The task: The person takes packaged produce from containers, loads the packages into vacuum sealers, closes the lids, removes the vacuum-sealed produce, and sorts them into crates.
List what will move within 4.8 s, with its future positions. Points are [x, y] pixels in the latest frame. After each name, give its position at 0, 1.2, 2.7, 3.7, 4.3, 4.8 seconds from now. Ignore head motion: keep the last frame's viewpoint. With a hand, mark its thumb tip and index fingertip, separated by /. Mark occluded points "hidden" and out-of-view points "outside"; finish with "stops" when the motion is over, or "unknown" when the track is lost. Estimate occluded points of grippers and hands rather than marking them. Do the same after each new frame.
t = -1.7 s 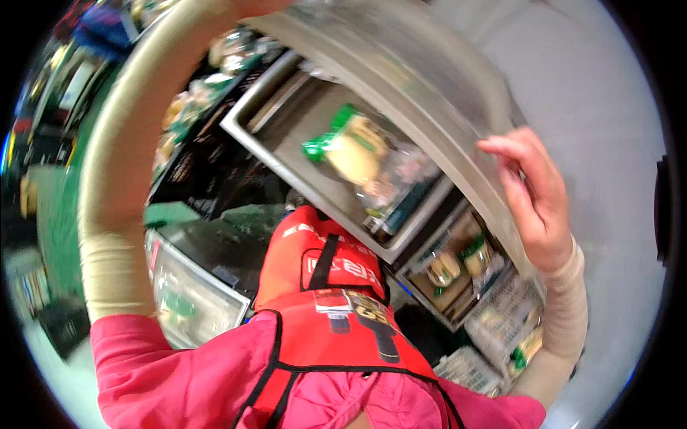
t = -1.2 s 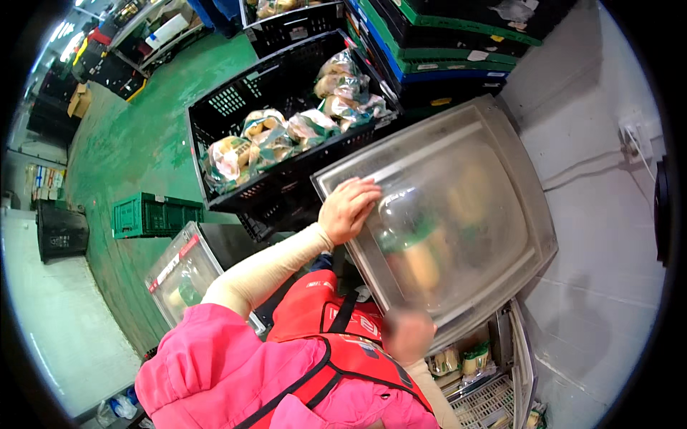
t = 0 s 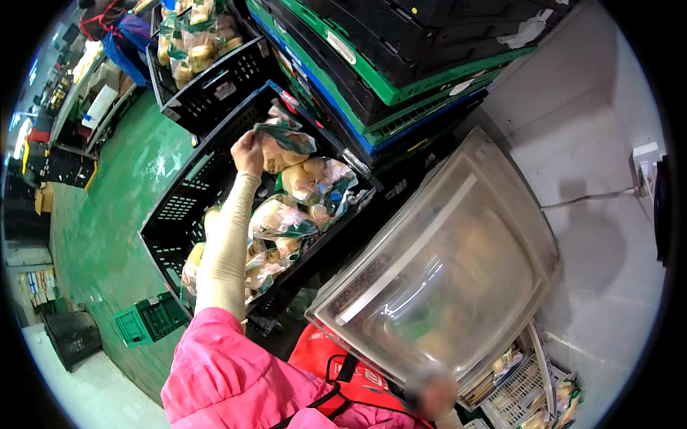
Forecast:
large domed vacuum sealer lid: [445, 268] [459, 329] [481, 327] stops
green-trimmed bag of lotus root: [283, 147] [353, 428] [402, 418] [409, 428] outside [427, 420]
green-trimmed bag of lotus root: [281, 134] [349, 407] [409, 407] [408, 420] [419, 419] [433, 417]
vacuum-sealed lotus root pack: [498, 359] [498, 359] [498, 359] [476, 374] [462, 375] outside
vacuum-sealed lotus root pack: [471, 377] [471, 377] [471, 377] [471, 377] [470, 385] outside
left hand: [260, 131]/[260, 130] outside/[307, 425] [399, 416]/[399, 414] outside outside [437, 412]/[438, 412]
right hand: [422, 390]/[427, 376] [416, 380]/[416, 377] [465, 397]/[470, 389] [488, 357]/[491, 345] [477, 363]/[476, 357] outside

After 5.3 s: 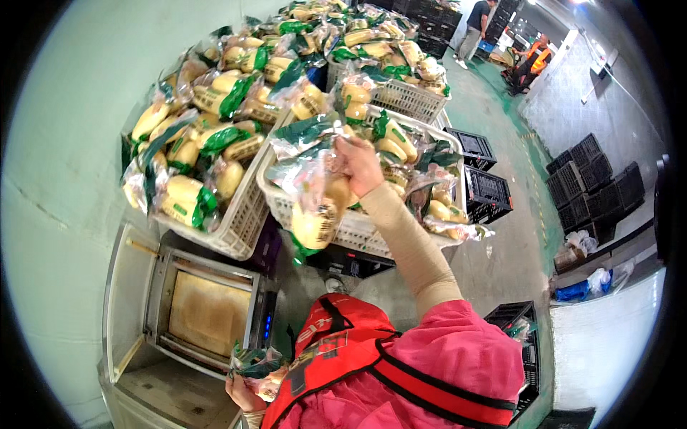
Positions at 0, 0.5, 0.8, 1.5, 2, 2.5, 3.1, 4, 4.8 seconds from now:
green-trimmed bag of lotus root: [260, 370] [264, 316] [272, 309] [286, 313] [279, 324] [238, 376] [190, 340] [195, 300] [204, 320]
green-trimmed bag of lotus root: [258, 361] [262, 305] [269, 297] [282, 299] [256, 294] [229, 361] [279, 292] [250, 294] [262, 328]
vacuum-sealed lotus root pack: [309, 161] [414, 114] [424, 137] [432, 153] hidden hidden hidden hidden hidden
vacuum-sealed lotus root pack: [317, 214] [323, 168] [323, 168] [323, 168] [323, 168] [323, 168] [323, 168] [323, 168] hidden
left hand: [237, 371]/[239, 365] [241, 314]/[248, 323] [250, 303]/[254, 309] [257, 304]/[258, 299] [218, 319]/[233, 318] [186, 378]/[190, 369] [166, 356]/[171, 353] [180, 331]/[177, 319] [198, 350]/[198, 341]
right hand: [334, 141]/[332, 140] [446, 81]/[444, 74] [455, 121]/[457, 121] [468, 150]/[474, 139] [301, 289]/[264, 257] [234, 355]/[225, 346] [286, 263]/[285, 255] [255, 277]/[260, 272] [261, 311]/[262, 308]

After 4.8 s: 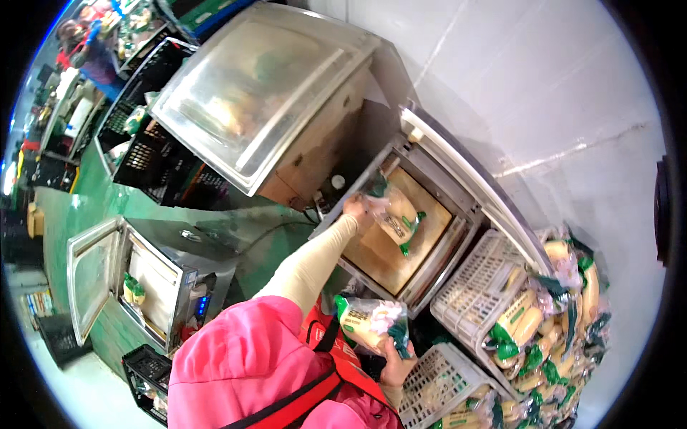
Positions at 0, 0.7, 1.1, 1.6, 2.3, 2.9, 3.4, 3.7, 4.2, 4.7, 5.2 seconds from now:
green-trimmed bag of lotus root: [372, 324] [364, 298] [289, 297] [203, 322] [99, 365] [124, 329] [121, 330] [130, 327] [147, 320] [140, 339] [113, 365]
left hand: [365, 192]/[374, 195] [351, 289]/[371, 258] [266, 282]/[269, 278] [182, 319]/[184, 314] [145, 351]/[141, 322] [147, 366]/[142, 350] [141, 360]/[143, 349] [146, 356]/[148, 348] [167, 330]/[173, 326] [158, 349]/[156, 351] [162, 340]/[169, 339]
right hand: [392, 339]/[392, 337] [381, 308]/[385, 309] [328, 313]/[316, 284] [196, 287]/[197, 288] [76, 324]/[77, 329] [54, 296]/[49, 301] [107, 303]/[109, 317] [108, 302]/[115, 311] [129, 315]/[130, 327] [91, 337]/[84, 330] [92, 344]/[91, 344]

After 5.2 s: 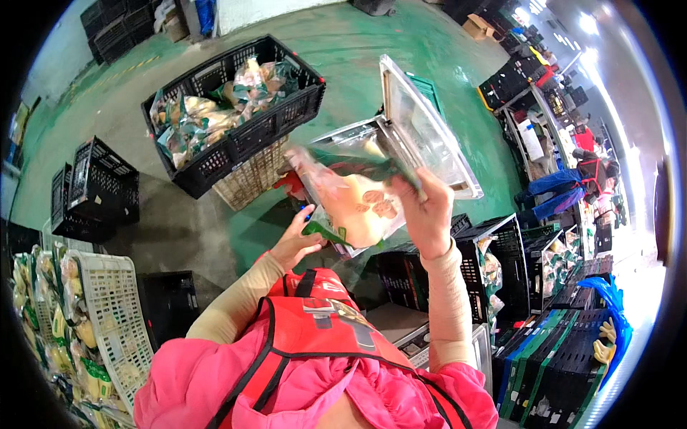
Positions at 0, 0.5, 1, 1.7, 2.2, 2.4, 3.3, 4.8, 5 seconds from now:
green-trimmed bag of lotus root: [352, 202] [364, 218] [362, 204] [341, 179] stops
green-trimmed bag of lotus root: [250, 82] [250, 82] [250, 82] [250, 82] [252, 73] [271, 51] [411, 322] outside outside
left hand: [320, 235]/[313, 209] [335, 195]/[337, 180] [344, 182]/[340, 189] [298, 133]/[299, 124] [241, 70]/[241, 69] [266, 34]/[268, 33] [442, 308]/[449, 308] [330, 424]/[320, 422] outside
right hand: [397, 183]/[399, 178] [397, 204]/[397, 205] [392, 190]/[388, 193] [363, 166]/[365, 163] [338, 189]/[337, 186] [349, 184]/[349, 180] [399, 342]/[414, 339] outside [232, 425]/[230, 422]

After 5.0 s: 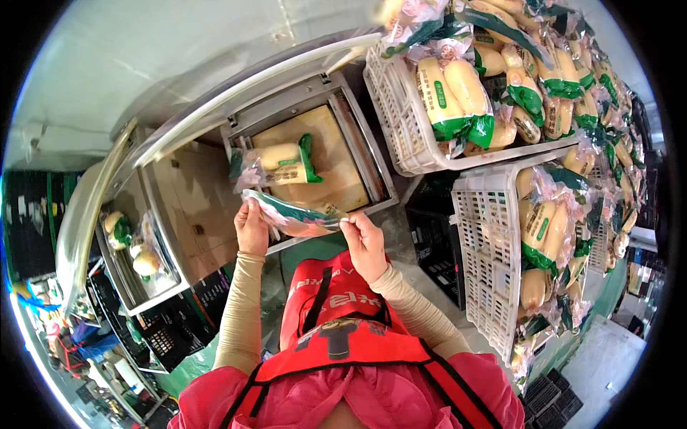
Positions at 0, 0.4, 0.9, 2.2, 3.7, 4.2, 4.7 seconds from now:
green-trimmed bag of lotus root: [279, 164] [279, 164] [279, 164] [279, 164] [276, 162] [278, 151] [282, 144]
green-trimmed bag of lotus root: [297, 217] [308, 195] [345, 183] [342, 176] [330, 180] stops
left hand: [250, 201]/[261, 205] [279, 168]/[284, 177] [354, 146]/[347, 152] [349, 147]/[346, 142] [282, 172]/[279, 171] [294, 174]/[286, 165] [281, 164]/[273, 161]
right hand: [342, 224]/[346, 227] [340, 217]/[338, 220] [372, 205]/[366, 210] [372, 202]/[374, 192] [266, 135]/[265, 128] [280, 117]/[276, 118] [295, 110]/[291, 110]

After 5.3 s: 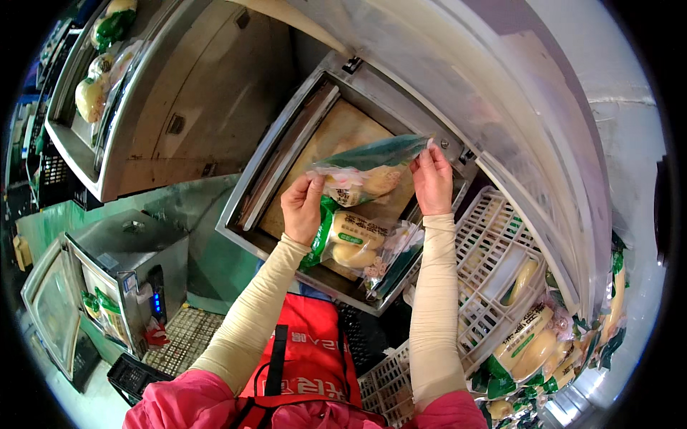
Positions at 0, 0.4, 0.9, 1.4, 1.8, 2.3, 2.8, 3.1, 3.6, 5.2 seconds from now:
clear sealer lid with yellow warning sticker: [499, 113] [499, 113] [499, 113] [499, 113] [499, 113] [499, 113] [499, 113] [499, 113] [499, 113] [362, 190]
green-trimmed bag of lotus root: [367, 177] [404, 182] [343, 160] [340, 165] [340, 163] [341, 162] [341, 163] [337, 163] [327, 157] [352, 166]
left hand: [320, 179]/[327, 177] [358, 192]/[368, 187] [304, 173]/[311, 171] [294, 172]/[305, 174] [290, 172]/[299, 171] [288, 171]/[299, 169] [287, 172]/[298, 168] [309, 204]/[297, 175] [287, 190]/[281, 158] [269, 242]/[282, 227]
right hand: [430, 153]/[425, 149] [461, 153]/[455, 148] [351, 103]/[355, 105] [339, 101]/[349, 108] [336, 97]/[337, 96] [328, 98]/[333, 96] [337, 109]/[327, 93] [341, 117]/[334, 100] [335, 128]/[322, 102] [375, 285]/[382, 275]

